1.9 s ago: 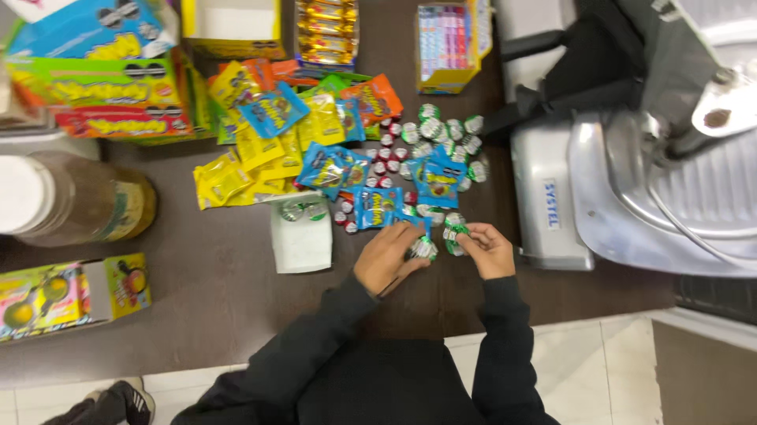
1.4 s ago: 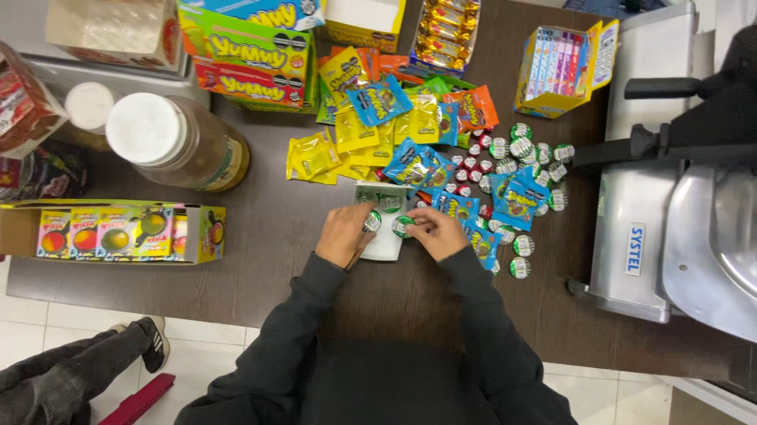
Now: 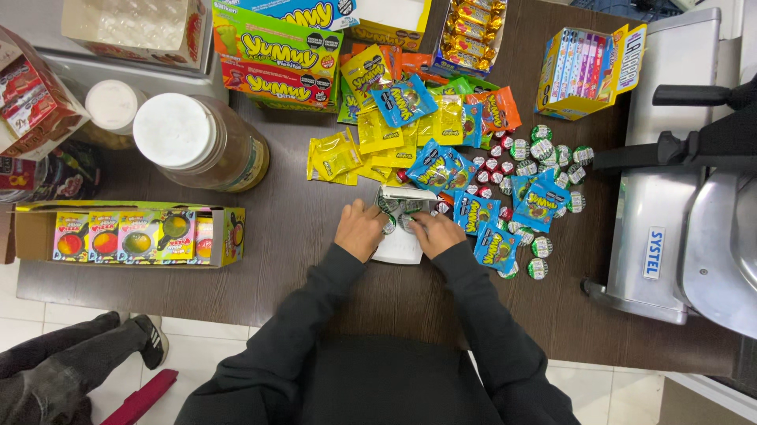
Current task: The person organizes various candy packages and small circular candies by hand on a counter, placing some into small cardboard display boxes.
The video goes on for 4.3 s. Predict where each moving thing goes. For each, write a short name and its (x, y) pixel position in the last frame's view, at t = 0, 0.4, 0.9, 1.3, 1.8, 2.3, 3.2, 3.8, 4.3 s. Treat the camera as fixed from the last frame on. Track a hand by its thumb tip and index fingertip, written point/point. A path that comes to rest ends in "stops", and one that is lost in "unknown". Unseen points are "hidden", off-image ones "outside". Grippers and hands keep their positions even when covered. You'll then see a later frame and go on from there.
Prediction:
round green and white candy: (537, 269) (537, 269) (534, 267) (532, 266) (527, 267) (433, 239) (401, 249) (399, 246) (397, 243)
round green and white candy: (509, 269) (509, 269) (509, 269) (517, 265) (529, 258) (397, 243) (383, 249) (380, 245) (378, 241)
left hand: (381, 234)/(383, 223) (382, 232)/(383, 224) (478, 292)/(475, 285) (518, 267)/(520, 265) (530, 268)/(538, 242) (397, 239)/(401, 227) (376, 228)/(381, 224) (406, 238)/(400, 238) (518, 249)/(514, 236)
right hand: (412, 223)/(413, 217) (409, 227)/(411, 220) (531, 259)/(532, 249) (522, 273)/(549, 257) (525, 271)/(531, 262) (441, 240)/(441, 229) (406, 245)/(404, 242) (419, 249)/(414, 237) (527, 253)/(555, 240)

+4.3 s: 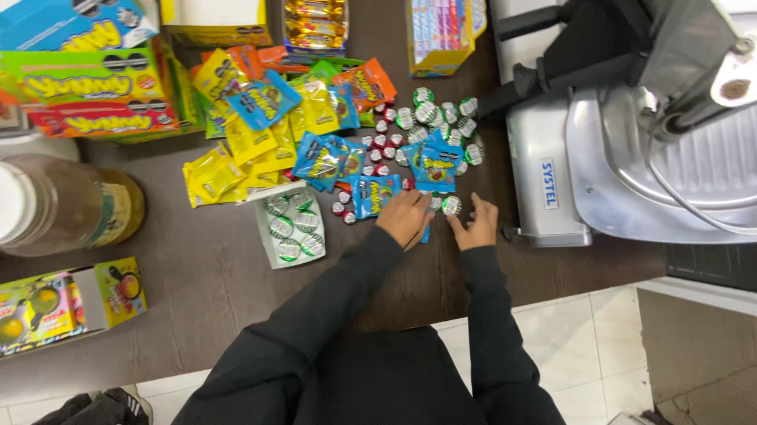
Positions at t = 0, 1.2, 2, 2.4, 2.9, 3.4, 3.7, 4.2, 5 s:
round green and white candy: (451, 205) (306, 211) (294, 199) (294, 199) (294, 199) (294, 199) hidden hidden hidden
round green and white candy: (433, 203) (278, 219) (269, 205) (269, 205) (269, 205) (269, 205) hidden hidden hidden
blue Yummy candy packet: (435, 164) (435, 164) (435, 164) (435, 164) (435, 164) (436, 161) (398, 138) (368, 138) (368, 138)
round green and white candy: hidden hidden hidden hidden (460, 164) (457, 165) (454, 165) (464, 168) (425, 187)
round green and white candy: hidden hidden hidden hidden hidden hidden hidden (421, 132) (375, 194)
left hand: (432, 215)/(427, 203) (285, 217)/(281, 209) (291, 225)/(296, 227) (328, 227)/(330, 228) (433, 200)/(431, 183) (440, 174)/(426, 142) (409, 150)/(394, 127) (414, 143)/(419, 127) (374, 202)/(369, 182)
right hand: (448, 215)/(471, 195) (314, 212)/(319, 205) (308, 220)/(307, 213) (337, 221)/(334, 218) (461, 185)/(467, 168) (457, 174)/(458, 158) (462, 161)/(473, 144) (449, 171)/(468, 152) (425, 188)/(427, 173)

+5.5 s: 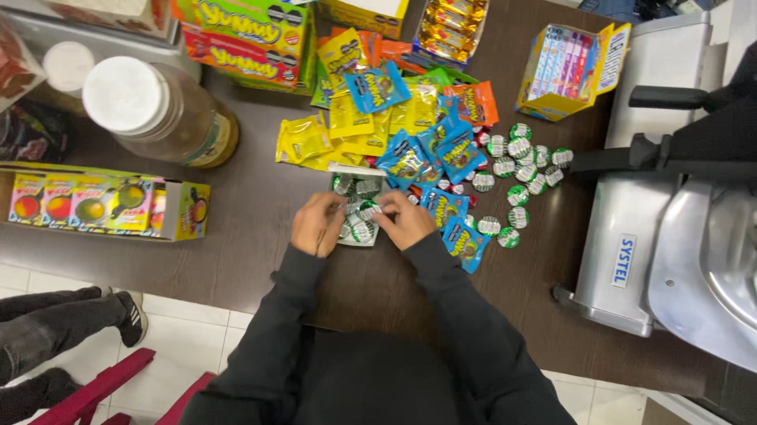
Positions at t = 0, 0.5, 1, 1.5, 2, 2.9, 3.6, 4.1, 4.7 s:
blue Yummy candy packet: (465, 244) (465, 244) (465, 244) (465, 244) (457, 260) (462, 253) stops
round green and white candy: (509, 237) (509, 237) (509, 237) (509, 237) (500, 239) (384, 219) (367, 236) stops
round green and white candy: (488, 226) (488, 226) (488, 226) (488, 226) (479, 226) (336, 223) (343, 234) stops
left hand: (342, 211)/(344, 201) (347, 207)/(346, 204) (351, 218)/(349, 209) (435, 242)/(432, 234) (476, 238)/(484, 212) (341, 235)/(340, 218) (344, 225)/(343, 227) (348, 230)/(350, 223) (469, 243)/(466, 238)
right hand: (375, 218)/(381, 206) (372, 219)/(375, 211) (374, 227)/(374, 212) (466, 238)/(471, 229) (493, 239)/(514, 231) (379, 226)/(386, 209) (366, 237)/(367, 228) (367, 236)/(365, 230) (492, 234)/(492, 225)

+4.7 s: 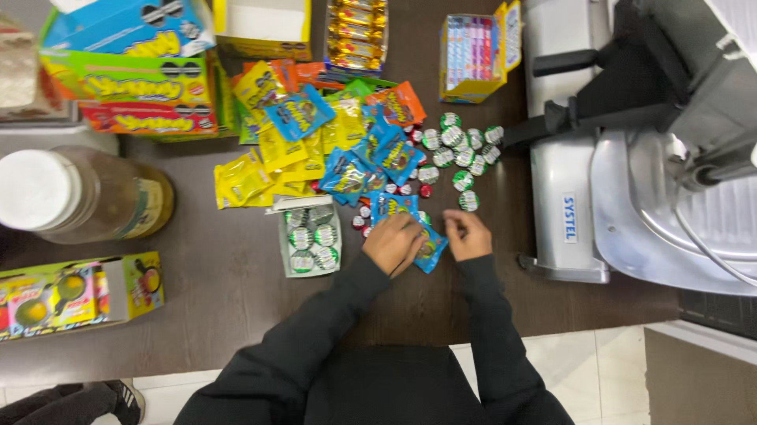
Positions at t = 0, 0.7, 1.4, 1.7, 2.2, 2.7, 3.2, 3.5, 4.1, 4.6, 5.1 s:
round green and white candy: (468, 201) (467, 214) (337, 235) (316, 235) (313, 218) (315, 210) (315, 210) (315, 210) (315, 210) hidden hidden
round green and white candy: (464, 181) (459, 185) (295, 235) (291, 237) (287, 220) (290, 214) (290, 214) (290, 214) (290, 214) hidden hidden
round green and white candy: hidden hidden hidden (479, 168) (479, 168) (479, 168) (477, 169) (469, 185) (468, 203) (417, 212) (330, 235)
round green and white candy: hidden hidden hidden hidden hidden (441, 155) (443, 162) (444, 167) (447, 175) (393, 214) (282, 235)
round green and white candy: hidden hidden hidden hidden (492, 156) (492, 156) (490, 154) (470, 170) (459, 180) stops
left hand: (425, 236)/(422, 232) (460, 191)/(458, 181) (296, 237)/(293, 222) (289, 223)/(292, 216) (300, 225)/(291, 218) (427, 220)/(424, 207) (459, 173)/(468, 148) (446, 177)/(455, 159) (443, 188)/(454, 164) (394, 227)/(393, 197) (295, 247)/(284, 229)
right hand: (445, 221)/(442, 213) (465, 214)/(475, 209) (347, 235)/(348, 220) (320, 221)/(322, 217) (320, 224)/(322, 219) (443, 198)/(455, 185) (465, 171)/(493, 152) (457, 186)/(471, 173) (454, 207)/(469, 200) (422, 209)/(423, 203) (324, 244)/(335, 230)

